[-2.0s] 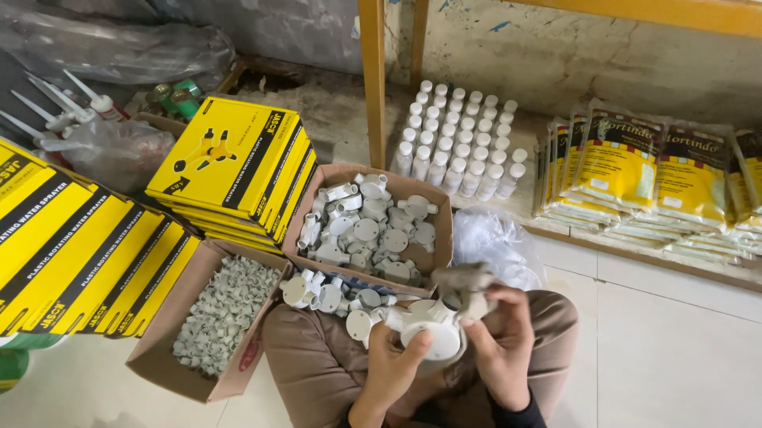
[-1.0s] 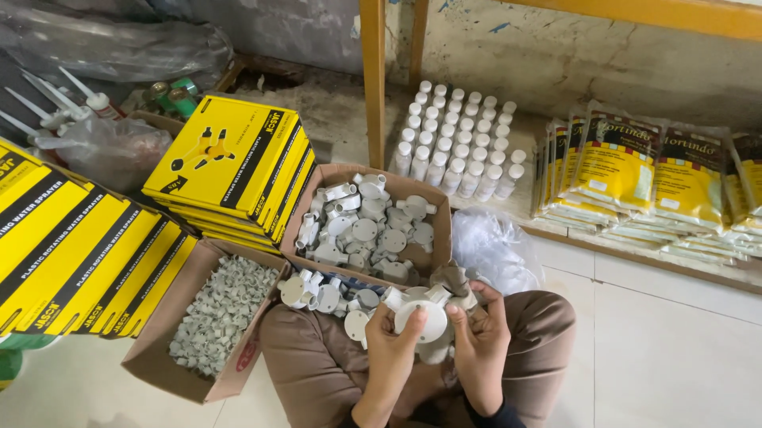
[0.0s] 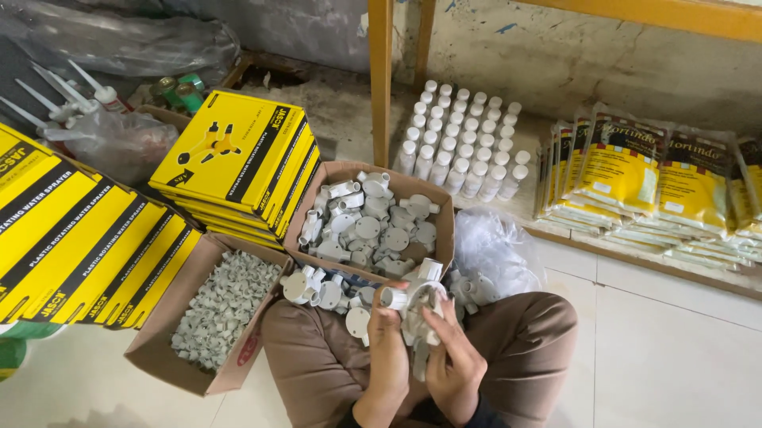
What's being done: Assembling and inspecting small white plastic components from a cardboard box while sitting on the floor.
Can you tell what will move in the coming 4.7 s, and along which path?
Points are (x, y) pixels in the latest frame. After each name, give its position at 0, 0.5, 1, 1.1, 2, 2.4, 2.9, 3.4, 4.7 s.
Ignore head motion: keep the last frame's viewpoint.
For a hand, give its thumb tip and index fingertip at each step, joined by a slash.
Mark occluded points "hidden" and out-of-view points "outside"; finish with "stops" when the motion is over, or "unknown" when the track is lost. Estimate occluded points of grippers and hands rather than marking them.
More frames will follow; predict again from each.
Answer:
grey-beige wiping cloth: (423, 323) (417, 341) (448, 375) (452, 376) (457, 356) (420, 263) (420, 259) (419, 253) (415, 325)
white round plastic junction box: (416, 303) (420, 306) (434, 317) (440, 315) (433, 313) (433, 313) (433, 313) (433, 313) hidden
white round plastic junction box: (393, 267) (393, 267) (393, 267) (393, 267) (393, 267) (393, 267) (393, 267) (396, 241) (400, 296)
left hand: (390, 303)/(410, 287) (381, 309)/(408, 290) (450, 326)/(433, 297) (454, 326)/(437, 295) (413, 281)/(411, 262) (382, 253)/(385, 259) (378, 263)/(381, 270) (389, 223)/(384, 215) (375, 280)/(398, 265)
right hand: (443, 332)/(426, 311) (445, 355)/(417, 340) (468, 369)/(446, 352) (468, 352)/(446, 343) (448, 300)/(444, 326) (409, 234)/(406, 242) (408, 267)/(411, 270) (416, 235)/(419, 237) (412, 336)/(422, 332)

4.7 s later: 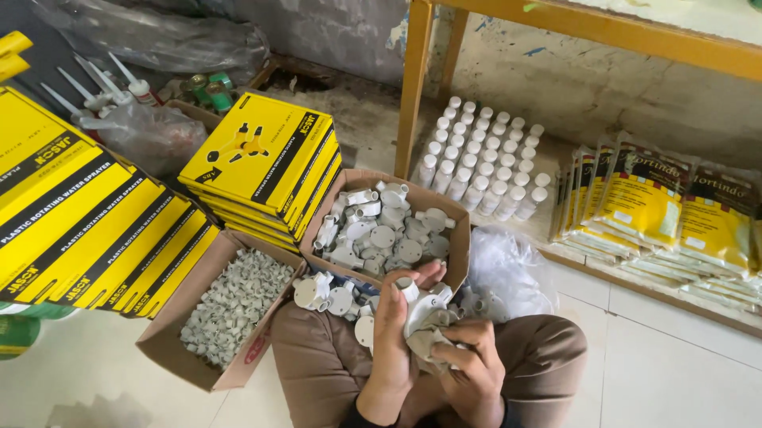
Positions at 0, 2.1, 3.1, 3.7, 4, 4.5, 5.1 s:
grey-beige wiping cloth: (432, 339) (422, 334) (454, 312) (469, 314) (433, 328) (456, 324) (463, 327)
white round plastic junction box: (424, 309) (421, 309) (434, 331) (443, 331) (433, 304) (436, 317) (444, 327)
left hand: (398, 292)/(420, 279) (388, 291)/(411, 277) (417, 303)/(435, 285) (416, 302)/(435, 286) (396, 284)/(418, 272) (415, 303)/(424, 284) (424, 306)/(437, 288)
right hand: (429, 349)/(439, 346) (417, 337)/(416, 334) (442, 314)/(448, 305) (454, 311)/(459, 309) (431, 342)/(419, 336) (452, 319)/(448, 316) (463, 324)/(457, 323)

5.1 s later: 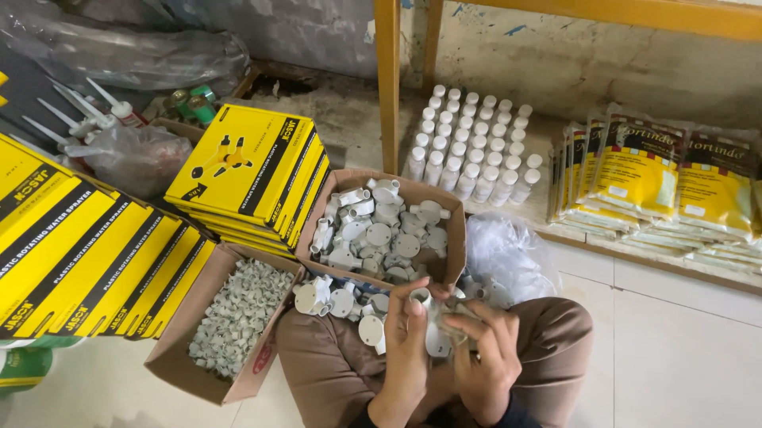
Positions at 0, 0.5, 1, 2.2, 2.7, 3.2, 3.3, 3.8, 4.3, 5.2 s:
grey-beige wiping cloth: (455, 321) (450, 332) (481, 330) (483, 307) (463, 283) (424, 337) (448, 358) (434, 327) (446, 337) (430, 340)
white round plastic junction box: (433, 323) (420, 315) (424, 292) (446, 332) (421, 313) (408, 286) (402, 299) (408, 321) (416, 323) (427, 318)
left hand: (414, 304)/(427, 283) (382, 294)/(401, 273) (432, 311)/(410, 270) (461, 342)/(440, 317) (410, 327)/(402, 288) (396, 300)/(384, 271) (386, 298)/(372, 259) (377, 328)/(418, 278) (401, 330)/(415, 305) (401, 324)/(430, 293)
right hand: (455, 318)/(448, 318) (448, 335)/(446, 333) (488, 328)/(497, 321) (477, 303)/(475, 299) (480, 280)/(470, 269) (426, 337)/(429, 324) (474, 336)/(472, 326) (425, 344)/(424, 335) (439, 330)/(446, 322) (427, 343)/(429, 340)

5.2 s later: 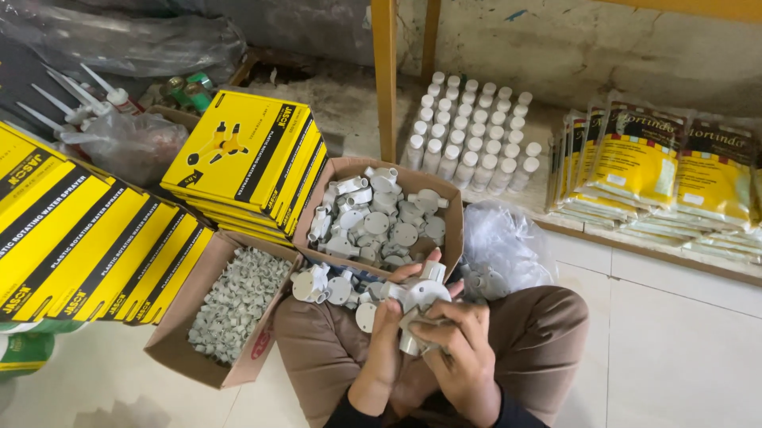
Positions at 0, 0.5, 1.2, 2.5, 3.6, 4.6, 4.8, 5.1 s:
grey-beige wiping cloth: (424, 326) (431, 332) (443, 327) (437, 336) (464, 300) (459, 312) (446, 325) (431, 328)
white round plastic junction box: (420, 303) (419, 292) (410, 301) (412, 299) (424, 312) (418, 311) (417, 299) (412, 289)
left hand: (394, 309)/(423, 279) (382, 304)/(403, 260) (382, 325)/(396, 270) (377, 316)/(393, 273) (379, 315)/(415, 305) (403, 307)/(423, 292) (388, 292)/(427, 284) (383, 281)/(422, 279)
right hand: (421, 329)/(422, 325) (424, 329)/(432, 320) (436, 317)/(445, 312) (432, 323)/(421, 311) (461, 294)/(459, 285) (454, 308)/(456, 296) (440, 320)/(449, 316) (442, 326)/(418, 331)

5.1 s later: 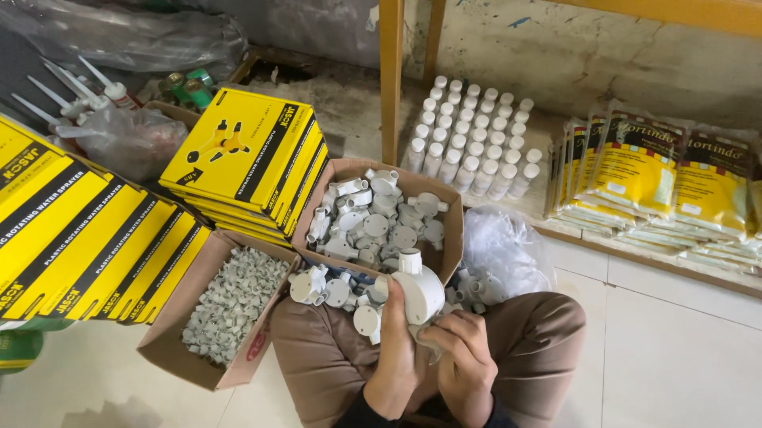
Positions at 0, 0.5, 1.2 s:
grey-beige wiping cloth: (436, 333) (503, 349) (467, 358)
white round plastic junction box: (416, 292) (433, 309) (435, 386)
left hand: (387, 284)/(426, 282) (433, 327)/(436, 297) (432, 356)/(449, 365)
right hand: (446, 330)/(422, 335) (528, 339)/(519, 320) (459, 362)/(439, 354)

